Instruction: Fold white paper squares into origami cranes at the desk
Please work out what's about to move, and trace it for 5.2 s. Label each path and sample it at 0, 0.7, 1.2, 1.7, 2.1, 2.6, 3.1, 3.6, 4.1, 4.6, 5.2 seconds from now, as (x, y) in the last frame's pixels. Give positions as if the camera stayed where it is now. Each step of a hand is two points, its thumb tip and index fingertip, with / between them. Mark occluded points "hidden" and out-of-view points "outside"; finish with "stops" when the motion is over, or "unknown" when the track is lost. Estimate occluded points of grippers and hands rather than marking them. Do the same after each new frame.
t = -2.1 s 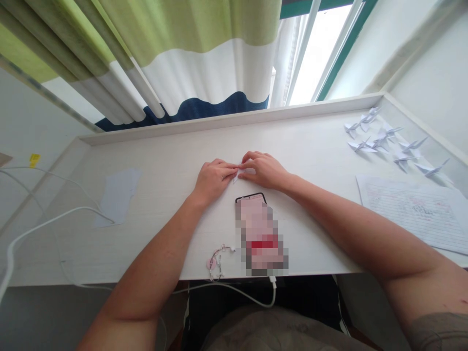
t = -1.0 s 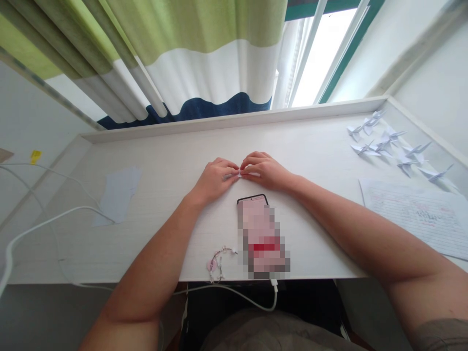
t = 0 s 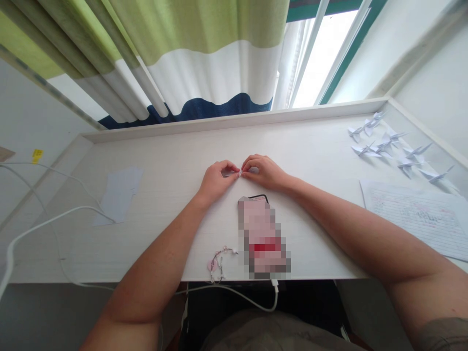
partly folded white origami paper: (240, 174) (241, 173) (241, 173) (240, 172) (240, 173) (242, 172) (244, 172) (244, 168) (241, 161) (244, 162) (244, 165)
left hand: (239, 174)/(237, 173) (238, 177)/(239, 178) (237, 174)/(237, 179) (237, 174)/(237, 177) (237, 176)/(237, 178) (240, 173)/(239, 175) (239, 173)/(243, 173) (238, 169)/(240, 173) (239, 157)/(239, 165) (247, 163)/(244, 167) (247, 166)/(243, 168)
right hand: (242, 173)/(243, 177) (244, 173)/(244, 178) (243, 173)/(245, 178) (243, 173)/(246, 176) (243, 172)/(245, 170) (244, 172)/(245, 170) (250, 175)/(243, 172) (245, 171)/(241, 162) (242, 168)/(244, 170) (246, 165)/(249, 169) (243, 165)/(249, 174)

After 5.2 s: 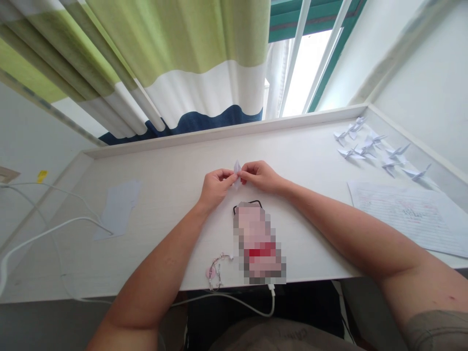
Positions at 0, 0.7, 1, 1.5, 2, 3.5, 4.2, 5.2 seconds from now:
left hand: (240, 174)/(237, 176) (238, 172)/(230, 172) (239, 173)/(235, 173) (240, 175)/(237, 174) (239, 174)/(235, 178) (236, 174)/(237, 174) (235, 173)/(236, 174) (237, 173)/(229, 169)
right hand: (236, 174)/(242, 181) (235, 175)/(238, 178) (235, 175)/(238, 175) (237, 172)/(240, 175) (236, 174)/(239, 176) (235, 173)/(235, 175) (234, 173)/(238, 174) (234, 173)/(242, 170)

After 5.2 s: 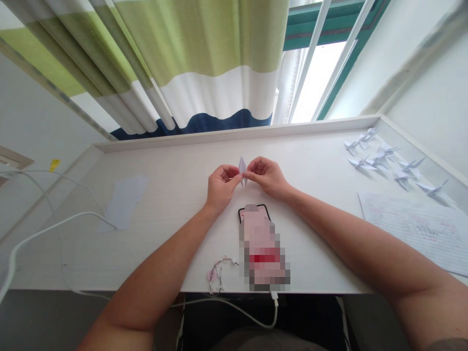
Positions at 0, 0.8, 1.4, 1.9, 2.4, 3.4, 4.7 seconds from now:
left hand: (245, 175)/(237, 171) (246, 174)/(245, 173) (248, 176)/(248, 173) (249, 178)/(248, 172) (248, 178)/(247, 172) (250, 175)/(245, 173) (253, 187)/(246, 179)

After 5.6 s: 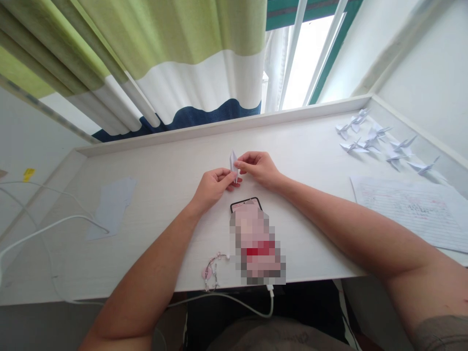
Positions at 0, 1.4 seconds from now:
partly folded white origami paper: (234, 165) (223, 163)
left hand: (241, 171)/(239, 177) (228, 164)/(225, 173)
right hand: (232, 163)/(237, 167) (228, 173)/(229, 176)

